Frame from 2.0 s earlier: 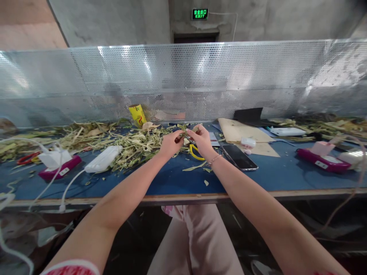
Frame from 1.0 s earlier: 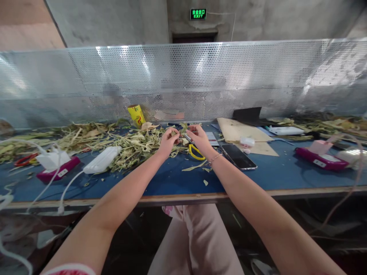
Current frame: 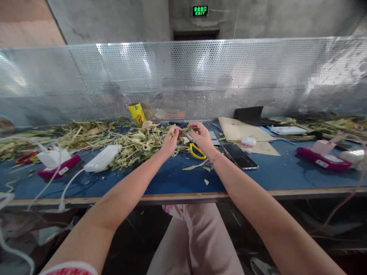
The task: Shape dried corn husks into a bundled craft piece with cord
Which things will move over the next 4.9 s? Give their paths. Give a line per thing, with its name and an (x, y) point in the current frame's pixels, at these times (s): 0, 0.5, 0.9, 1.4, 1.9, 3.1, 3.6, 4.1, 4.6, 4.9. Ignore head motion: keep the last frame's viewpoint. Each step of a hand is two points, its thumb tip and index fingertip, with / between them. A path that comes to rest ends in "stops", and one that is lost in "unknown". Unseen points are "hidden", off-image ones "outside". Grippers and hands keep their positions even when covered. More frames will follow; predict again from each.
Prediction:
left hand: (180, 128)/(181, 132) (180, 129)/(179, 131) (175, 126)/(175, 130) (175, 127)/(175, 130) (179, 137)/(183, 129) (183, 133)/(181, 134) stops
right hand: (190, 132)/(189, 129) (187, 134)/(184, 133) (184, 137)/(180, 138) (183, 138)/(177, 136) (184, 130)/(185, 133) (185, 134)/(184, 131) (186, 131)/(186, 129) (187, 134)/(185, 129) (185, 135)/(183, 132) (186, 133)/(186, 133)

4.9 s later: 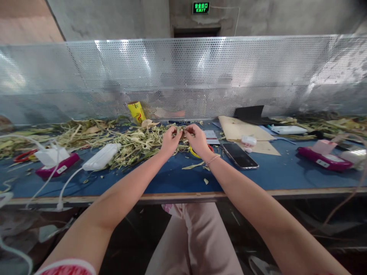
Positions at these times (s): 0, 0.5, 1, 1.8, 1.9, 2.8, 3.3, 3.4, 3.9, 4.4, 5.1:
left hand: (184, 130)/(177, 136) (182, 131)/(181, 135) (181, 128)/(179, 133) (187, 136)/(182, 138) (186, 137)/(183, 139) (186, 136)/(183, 134) (188, 138)/(181, 130) (188, 138)/(180, 132) (186, 138)/(181, 132) (180, 140)/(180, 134) (182, 139)/(179, 134)
right hand: (185, 132)/(185, 132) (186, 134)/(188, 129) (186, 136)/(182, 130) (187, 128)/(193, 132) (187, 128)/(192, 133) (186, 131)/(188, 134) (185, 131)/(189, 133) (185, 132)/(188, 133) (186, 136)/(186, 131) (185, 140)/(183, 131) (185, 139)/(185, 131)

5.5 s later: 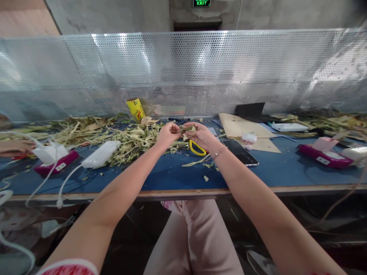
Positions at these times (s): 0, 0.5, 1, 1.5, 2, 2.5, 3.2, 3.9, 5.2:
left hand: (183, 135)/(179, 131) (181, 135)/(182, 134) (181, 133)/(182, 136) (180, 132)/(178, 133) (181, 132)/(185, 129) (180, 124)/(181, 125) (183, 129)/(185, 130) (182, 137)/(180, 140) (189, 139)/(188, 139)
right hand: (186, 134)/(187, 125) (186, 135)/(186, 127) (184, 137)/(185, 129) (182, 137)/(181, 130) (184, 129)/(186, 128) (183, 132)/(184, 124) (183, 132)/(183, 125) (182, 135)/(182, 128) (185, 136)/(185, 130)

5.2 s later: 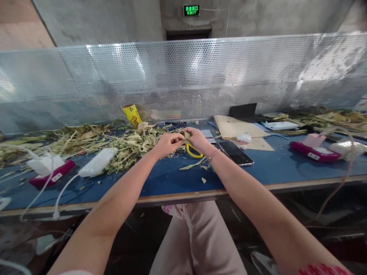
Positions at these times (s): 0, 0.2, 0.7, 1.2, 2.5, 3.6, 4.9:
left hand: (185, 142)/(185, 143) (185, 145)/(185, 144) (183, 140)/(180, 141) (181, 138)/(177, 140) (179, 138)/(175, 142) (182, 139)/(179, 139) (178, 134)/(178, 137)
right hand: (182, 140)/(181, 134) (182, 141)/(179, 136) (180, 140)/(180, 133) (180, 138)/(181, 131) (176, 139)/(178, 128) (178, 133)/(183, 133) (180, 130)/(182, 131)

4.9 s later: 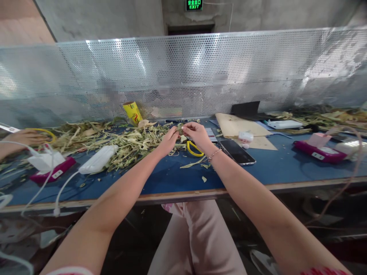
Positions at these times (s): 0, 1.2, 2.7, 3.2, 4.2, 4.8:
left hand: (178, 132)/(179, 136) (181, 130)/(179, 134) (176, 132)/(173, 131) (177, 130)/(173, 130) stops

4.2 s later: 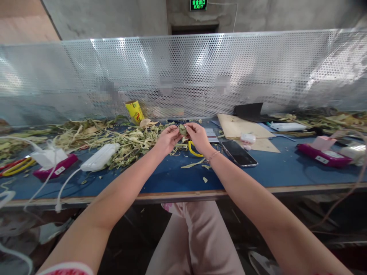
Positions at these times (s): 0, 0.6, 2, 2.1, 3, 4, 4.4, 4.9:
right hand: (184, 126)/(183, 127) (183, 128)/(183, 128) (187, 133)/(181, 125) (188, 132)/(181, 125) (186, 136)/(177, 129) (183, 130)/(180, 129) stops

